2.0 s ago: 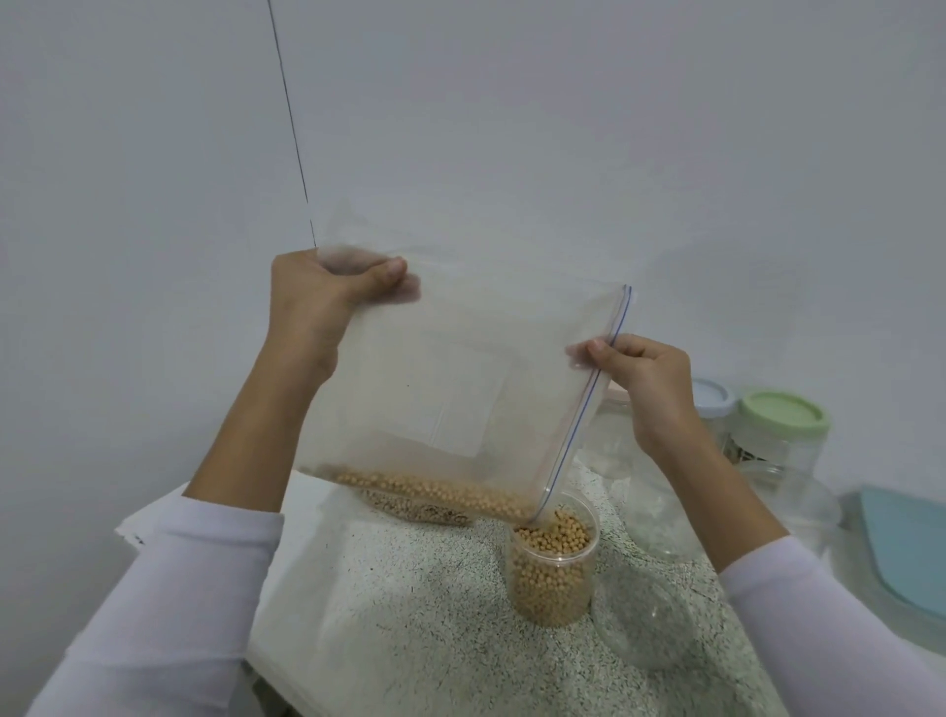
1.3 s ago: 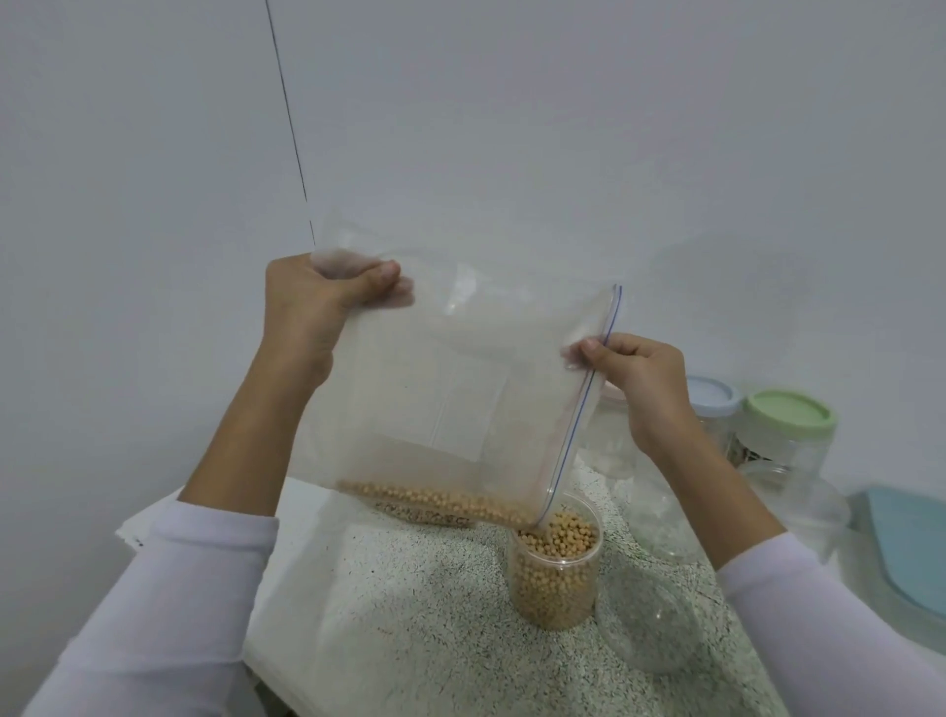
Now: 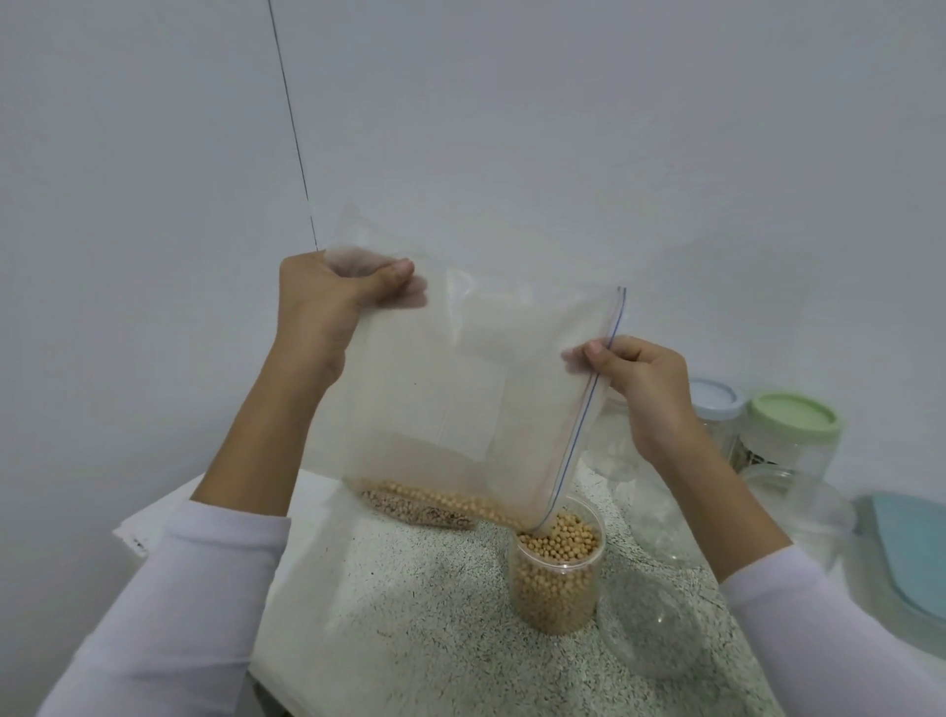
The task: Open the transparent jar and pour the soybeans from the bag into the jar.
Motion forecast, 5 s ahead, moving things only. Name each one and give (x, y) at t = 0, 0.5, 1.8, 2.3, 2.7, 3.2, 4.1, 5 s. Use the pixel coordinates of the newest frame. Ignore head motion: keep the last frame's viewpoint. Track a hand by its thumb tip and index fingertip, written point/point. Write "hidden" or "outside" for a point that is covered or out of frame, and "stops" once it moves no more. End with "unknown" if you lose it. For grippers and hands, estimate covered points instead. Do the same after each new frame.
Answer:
clear zip bag of soybeans: (458, 380) (466, 379) (475, 372) (468, 379) (481, 376) (485, 380) (497, 361) (511, 361)
left hand: (413, 269)/(403, 272) (418, 269)/(410, 272) (421, 268)/(413, 272) (406, 293)/(396, 287) (347, 428)/(349, 424) (407, 484)/(418, 478) (417, 448)/(424, 442) (421, 431)/(428, 426)
right hand: (586, 346)/(576, 349) (595, 344)/(585, 348) (606, 339)/(594, 341) (600, 347)/(596, 348) (608, 350)/(606, 352) (603, 353)/(600, 357) (619, 342)/(617, 347) (637, 341)/(627, 340)

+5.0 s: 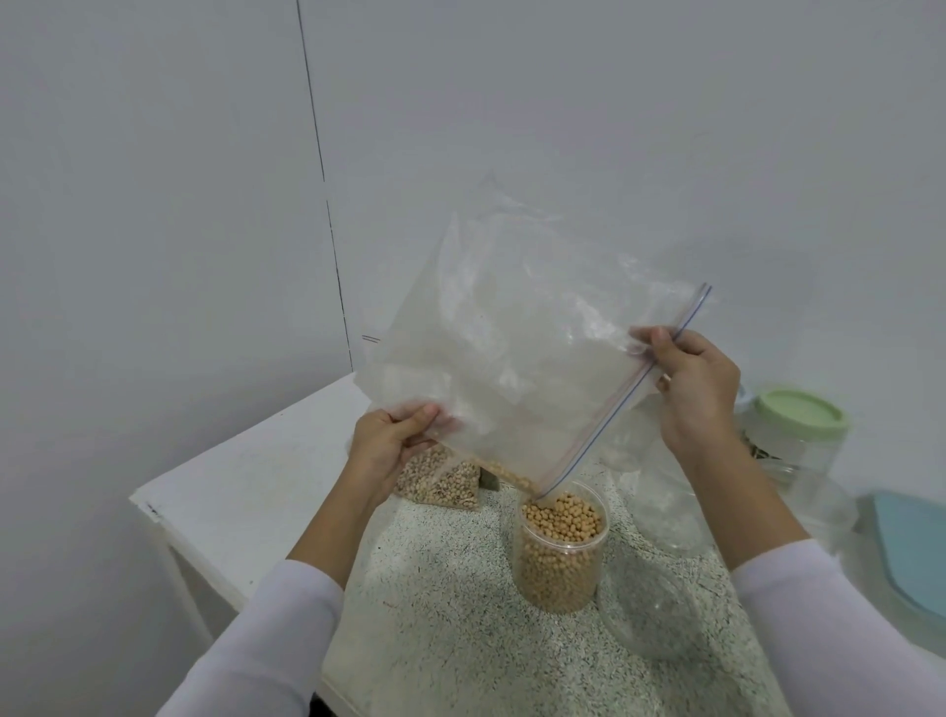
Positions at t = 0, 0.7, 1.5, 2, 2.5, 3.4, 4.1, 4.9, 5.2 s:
clear zip bag of soybeans: (525, 344) (529, 347) (542, 344) (545, 340) (557, 357) (578, 356) (566, 343) (573, 268) (840, 311)
left hand: (433, 410)/(440, 406) (435, 412)/(442, 410) (443, 396)/(454, 394) (453, 401)/(463, 398) (515, 453)/(510, 451) (522, 443)/(509, 439) (488, 395)/(457, 366) (465, 277)/(471, 300) (584, 261)/(592, 289)
right hand: (651, 330)/(642, 328) (651, 332)/(641, 332) (665, 334)/(655, 333) (668, 348)/(657, 345) (673, 350)/(659, 349) (697, 356)/(690, 353) (676, 350)/(729, 359) (747, 306)/(758, 290) outside

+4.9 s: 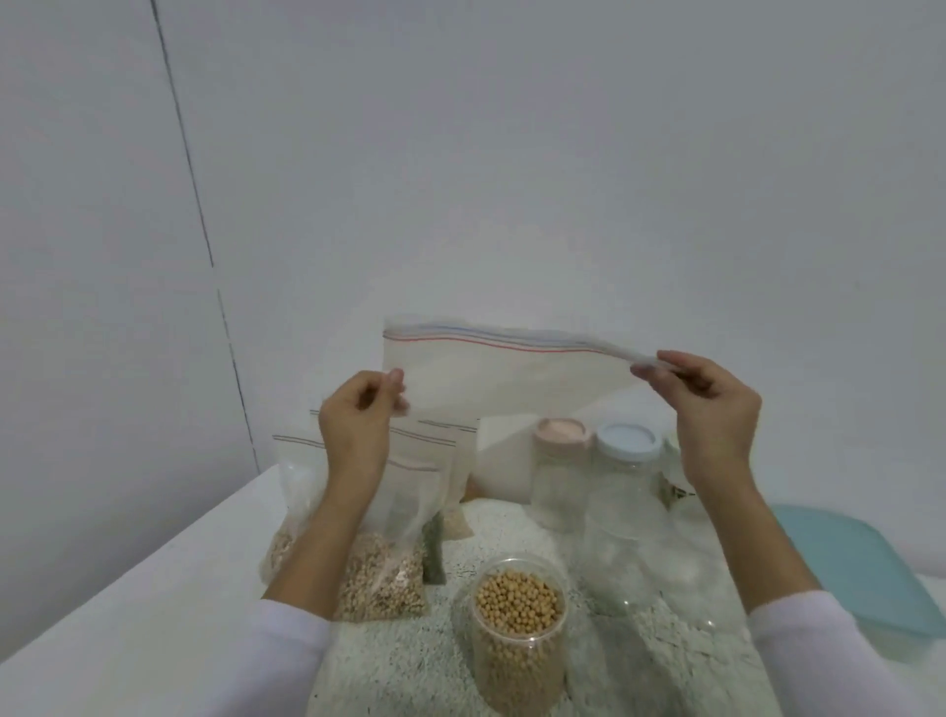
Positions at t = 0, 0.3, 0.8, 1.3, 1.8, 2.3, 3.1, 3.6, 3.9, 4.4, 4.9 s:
clear zip bag of soybeans: (525, 377) (676, 400) (888, 703) outside outside outside outside outside stops
clear round jar lid: (624, 679) (624, 679) (624, 679) (624, 679) (624, 679) (624, 679) (624, 679) (624, 679) (624, 679) (619, 581) (535, 586)
left hand: (395, 371)/(405, 393) (512, 346)/(522, 370) (695, 534)/(693, 571) outside/(752, 657) outside/(814, 655) outside/(814, 652) outside/(822, 650) (840, 670)/(801, 625) (665, 556)/(654, 532) (490, 554)/(509, 566) (477, 538)/(514, 560)
right hand: (655, 371)/(662, 356) (858, 314)/(870, 324) outside outside outside outside (924, 647)/(914, 622) outside/(901, 627) (709, 650)/(681, 622) (594, 606)/(592, 530) (527, 610)/(549, 537)

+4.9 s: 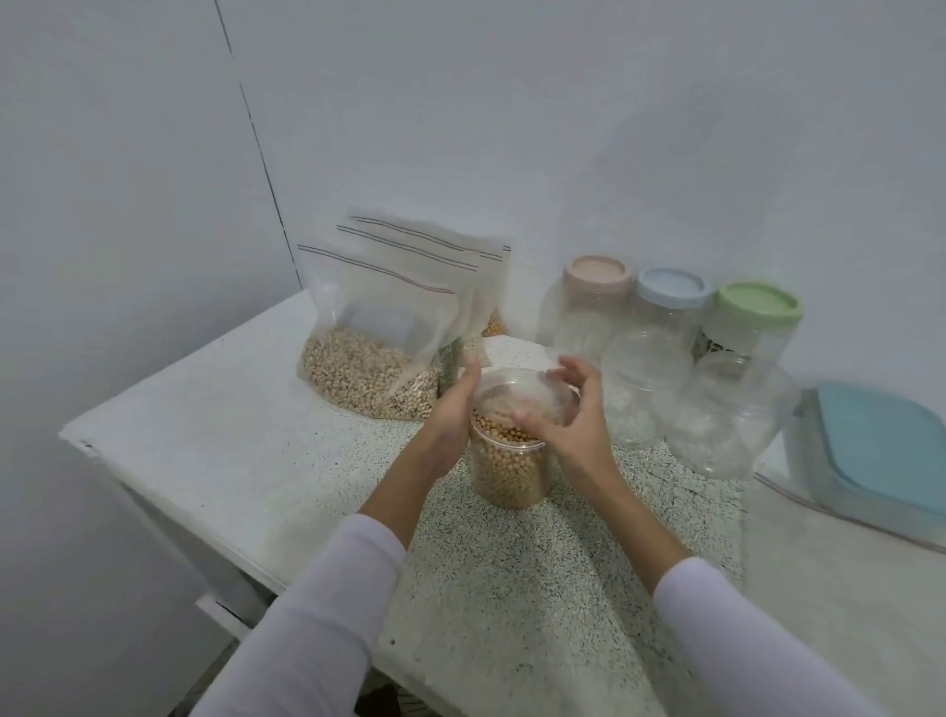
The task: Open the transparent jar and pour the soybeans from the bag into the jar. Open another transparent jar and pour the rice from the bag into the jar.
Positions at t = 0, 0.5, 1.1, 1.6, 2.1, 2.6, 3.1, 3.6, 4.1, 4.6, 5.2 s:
transparent plastic jar for soybeans: (510, 451) (511, 449) (508, 452) (509, 450) (513, 452) (515, 451) (535, 461) (717, 491) (737, 496) (706, 481) (706, 481)
clear round jar lid: (525, 402) (514, 410) (507, 413) (503, 409) (511, 416) (514, 415) (530, 421) (717, 448) (730, 452) (738, 452) (738, 452)
empty transparent plastic jar: (639, 393) (639, 393) (639, 393) (639, 393) (639, 393) (639, 393) (639, 393) (639, 393) (639, 393) (617, 395) (452, 433)
clear round jar lid: (649, 358) (649, 358) (649, 358) (649, 358) (649, 358) (649, 358) (649, 358) (649, 358) (649, 358) (633, 359) (445, 395)
left hand: (476, 356)/(514, 383) (503, 387)/(505, 380) (523, 485)/(502, 393) (523, 477)/(500, 395) (530, 483)/(500, 398) (528, 482)/(497, 399) (553, 494)/(522, 406) (732, 530)/(686, 423) (710, 533)/(650, 408) (567, 454)/(538, 410) (464, 440)/(436, 378)
right hand: (508, 417)/(549, 362) (509, 447)/(520, 390) (479, 442)/(521, 370) (467, 435)/(492, 386) (494, 413)/(509, 367) (503, 409)/(526, 349) (501, 448)/(531, 372) (685, 480)/(695, 403) (688, 483)/(707, 402) (599, 392)/(624, 356) (394, 409)/(446, 375)

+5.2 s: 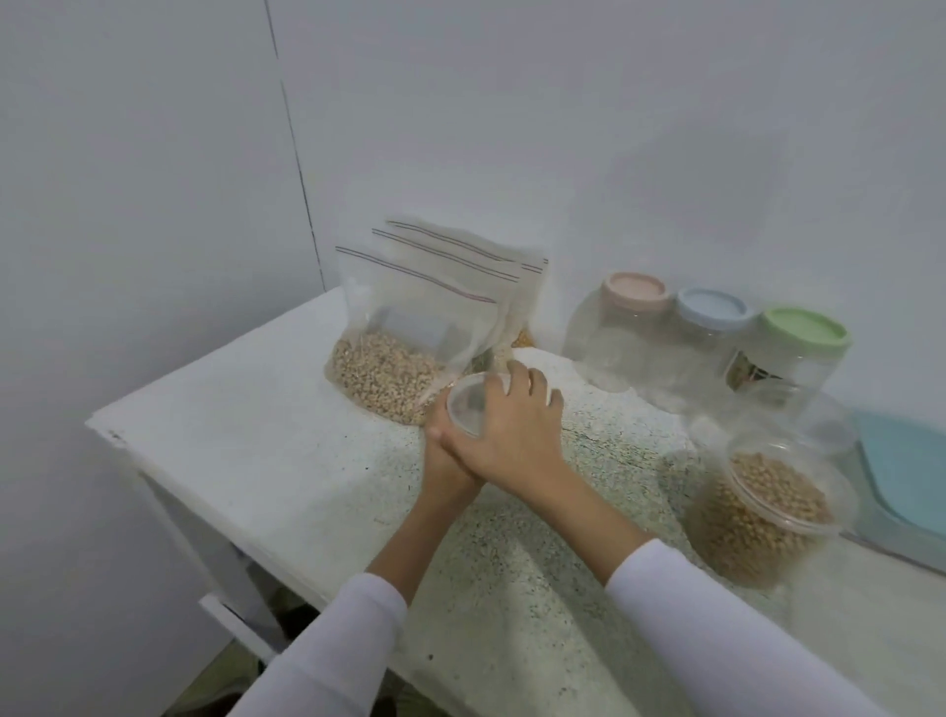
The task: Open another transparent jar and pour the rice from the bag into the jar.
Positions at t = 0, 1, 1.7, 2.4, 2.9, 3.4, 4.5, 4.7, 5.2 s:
empty transparent plastic jar: (485, 444) (466, 466) stops
clear round jar lid: (485, 405) (473, 425) (558, 344) (549, 465) (562, 475) stops
zip bag of pale beige grains: (408, 343) (408, 343) (408, 343) (408, 343) (408, 343) (405, 352) (315, 347) stops
left hand: (498, 451)/(473, 387) (481, 485)/(455, 395) (473, 483)/(462, 404) (481, 498)/(472, 403) (383, 351)/(385, 346) (391, 267)/(397, 289) (310, 257)/(308, 266) (305, 260)/(307, 271) (310, 280)/(314, 289)
right hand: (436, 417)/(485, 385) (407, 421)/(468, 378) (502, 361)/(555, 298) (527, 514)/(564, 428) (514, 297)/(518, 276) (411, 269)/(419, 276) (301, 268)/(307, 273) (305, 260)/(302, 270) (314, 286)/(318, 281)

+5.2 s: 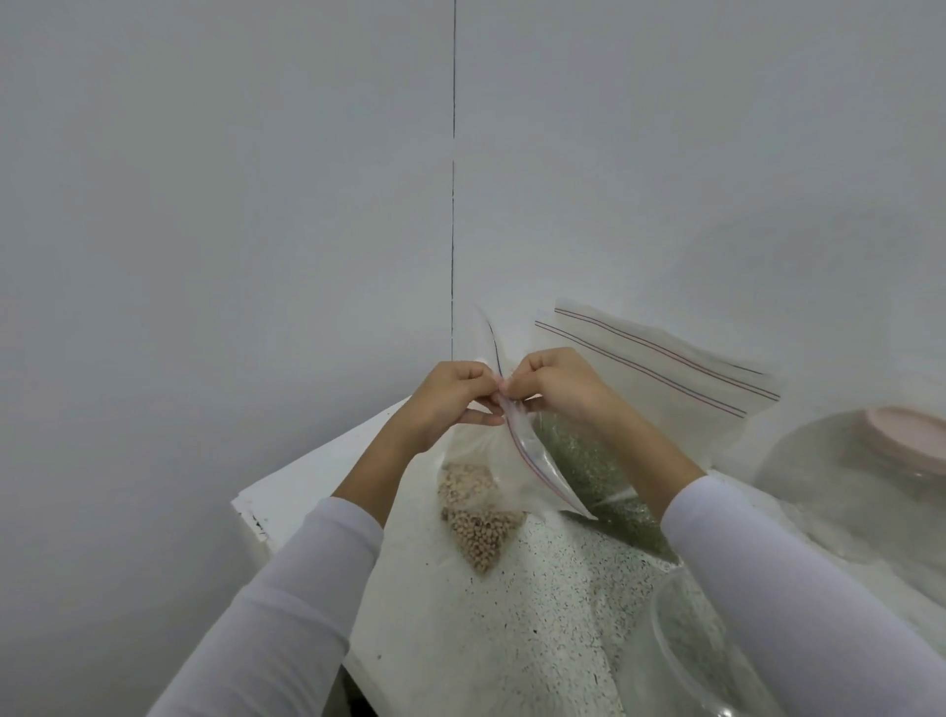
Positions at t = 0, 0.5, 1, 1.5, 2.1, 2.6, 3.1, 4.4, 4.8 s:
zip bag of pale beige grains: (489, 470) (490, 473) (488, 471) (483, 456) (481, 460) (481, 461) (475, 456) (493, 464) (485, 468)
left hand: (496, 384)/(503, 398) (484, 386)/(493, 397) (499, 385)/(485, 389) (372, 368)/(362, 360) (363, 378)/(368, 366) (483, 367)/(491, 345) (433, 324)/(465, 333) (382, 335)/(392, 340) (386, 338)/(400, 341)
right hand: (503, 394)/(515, 393) (515, 397)/(525, 390) (501, 407)/(510, 397) (607, 362)/(606, 360) (607, 363)/(607, 360) (443, 434)/(464, 399) (479, 461)/(483, 457) (442, 366)/(470, 355) (434, 398)/(449, 391)

